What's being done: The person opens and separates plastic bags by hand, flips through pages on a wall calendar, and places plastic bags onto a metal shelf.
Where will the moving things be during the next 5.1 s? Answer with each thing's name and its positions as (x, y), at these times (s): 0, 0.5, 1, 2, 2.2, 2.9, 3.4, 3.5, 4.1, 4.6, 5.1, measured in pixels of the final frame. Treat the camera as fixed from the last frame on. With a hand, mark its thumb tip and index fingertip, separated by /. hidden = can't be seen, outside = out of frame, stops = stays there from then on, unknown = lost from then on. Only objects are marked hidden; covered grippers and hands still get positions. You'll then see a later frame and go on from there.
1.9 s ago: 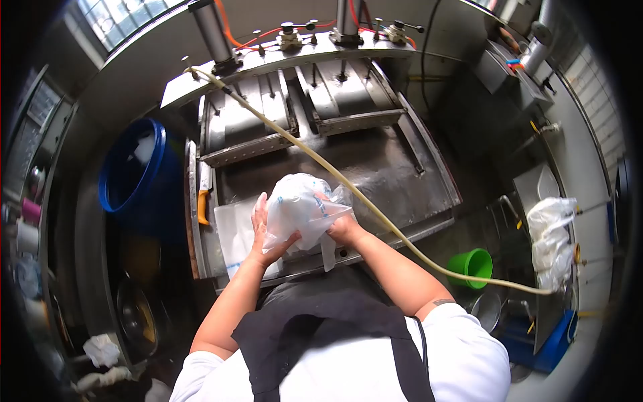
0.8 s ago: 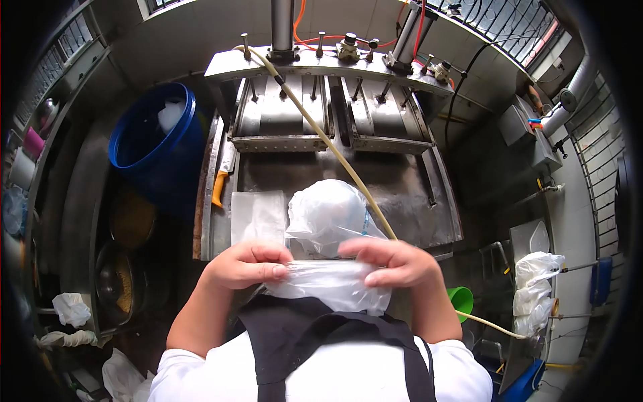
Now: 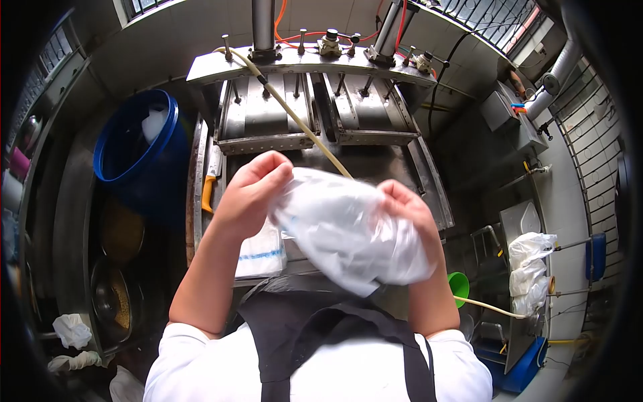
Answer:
thin translucent plastic bag: (347, 229) (329, 222) (322, 209) (322, 218) (319, 217) hidden hidden hidden hidden hidden hidden
thin translucent plastic bag: hidden hidden hidden hidden hidden hidden hidden hidden (253, 234) (167, 228) (266, 290)
left hand: (288, 163)/(290, 171) (278, 212)/(275, 216) (329, 248)/(319, 199) (316, 242)/(309, 210) (311, 246)/(305, 197) (313, 241)/(308, 212) (278, 240)/(262, 221) (251, 241)/(240, 238) (238, 247)/(236, 249) (120, 253)/(127, 257) (287, 321)/(293, 316)
right hand: (381, 195)/(376, 195) (357, 206)/(351, 198) (334, 241)/(341, 186) (320, 249)/(338, 192) (324, 248)/(323, 195) (318, 232)/(318, 208) (323, 248)/(341, 199) (329, 251)/(356, 201) (345, 262)/(348, 262) (343, 268)/(344, 265) (270, 268)/(257, 269)

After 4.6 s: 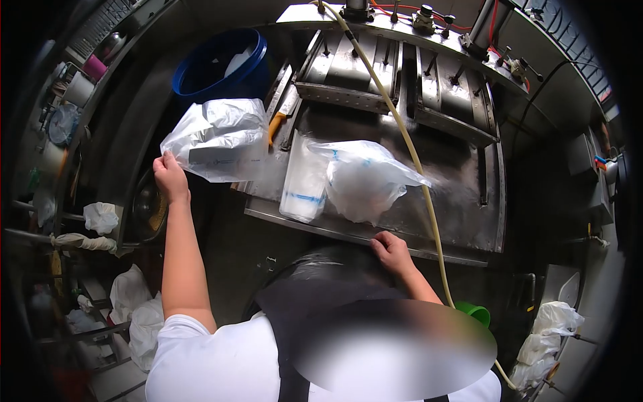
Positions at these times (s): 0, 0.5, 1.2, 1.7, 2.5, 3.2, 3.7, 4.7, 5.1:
thin translucent plastic bag: (219, 141) (283, 222) (237, 218) (206, 218) (224, 236) (278, 244) (356, 203) (364, 172) (359, 173)
left hand: (167, 149)/(172, 155) (287, 259)/(296, 258) (212, 206)/(218, 210) (221, 216)/(221, 218) (226, 246)/(217, 225) (249, 235)/(250, 245) (332, 109)/(331, 127) (353, 209)/(347, 157) (351, 202)/(336, 156)
right hand: (373, 239)/(376, 238) (296, 202)/(285, 201) (258, 206)/(260, 197) (229, 235)/(234, 229) (263, 213)/(270, 222) (345, 210)/(331, 221) (407, 174)/(401, 180) (355, 205)/(379, 160) (354, 196)/(365, 159)

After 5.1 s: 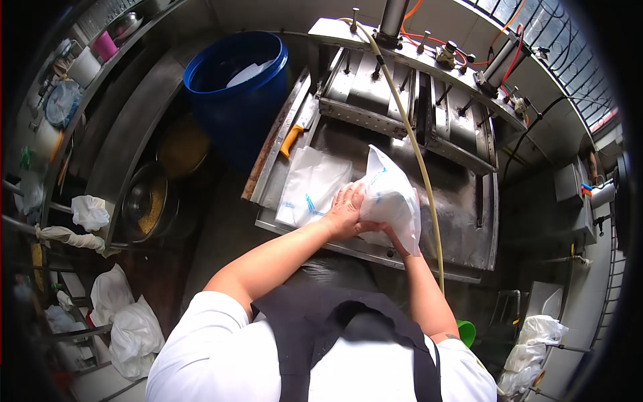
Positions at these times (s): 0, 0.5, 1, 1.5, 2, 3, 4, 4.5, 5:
white plastic-wrapped bundle: (386, 198) (381, 207) (382, 206) (393, 202) (383, 204) (352, 211) (198, 245) (150, 263) (112, 249)
flat stack of blue-striped plastic bags: (311, 187) (311, 187) (311, 187) (314, 192) (322, 192) (331, 181) (216, 274) (177, 291) (142, 272)
left hand: (375, 223)/(365, 178) (306, 200)/(296, 190) (324, 212)/(316, 195) (284, 192)/(282, 186) (295, 194)/(297, 191) (318, 202)/(319, 195) (201, 263)/(209, 260) (163, 285)/(168, 278) (133, 274)/(137, 268)
right hand: (391, 218)/(395, 184) (372, 225)/(397, 197) (374, 223)/(393, 199) (380, 219)/(397, 201) (377, 219)/(395, 197) (350, 225)/(349, 212) (194, 253)/(210, 247) (148, 269)/(168, 266) (111, 250)/(125, 254)

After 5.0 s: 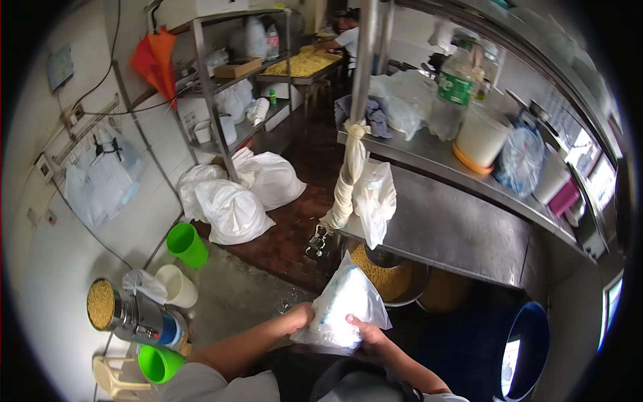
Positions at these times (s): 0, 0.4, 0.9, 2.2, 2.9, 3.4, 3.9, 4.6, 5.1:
white plastic-wrapped bundle: (349, 301) (326, 284) (286, 268) (249, 188) (240, 70) (210, 57) (217, 60) stops
flat stack of blue-striped plastic bags: (316, 324) (292, 297) (197, 279) (191, 191) (183, 170) (164, 174) (166, 164) (213, 157) (216, 157)
left hand: (314, 313)/(321, 314) (290, 299)/(297, 295) (194, 296)/(195, 294) (182, 200)/(182, 204) (175, 175)/(174, 178) (157, 177)/(158, 181) (162, 165)/(161, 169) (211, 152)/(212, 154) (209, 153)/(217, 152)
right hand: (349, 315)/(340, 314) (330, 287)/(324, 291) (285, 268)/(287, 275) (250, 179)/(249, 189) (235, 67)/(241, 70) (203, 58)/(216, 54) (211, 64)/(227, 61) (223, 158)/(221, 150) (233, 159)/(230, 153)

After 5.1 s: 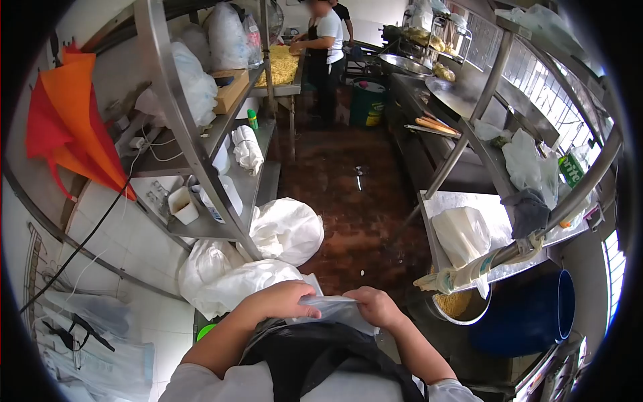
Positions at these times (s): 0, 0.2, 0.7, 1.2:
flat stack of blue-striped plastic bags: (330, 312) (312, 307) (208, 263) (124, 112)
left hand: (318, 315)/(314, 295) (313, 311)/(311, 281) (181, 255)/(184, 248) (106, 125)/(110, 119)
right hand: (360, 301)/(347, 293) (329, 300)/(315, 292) (290, 291)/(294, 271) (289, 305)/(293, 291)

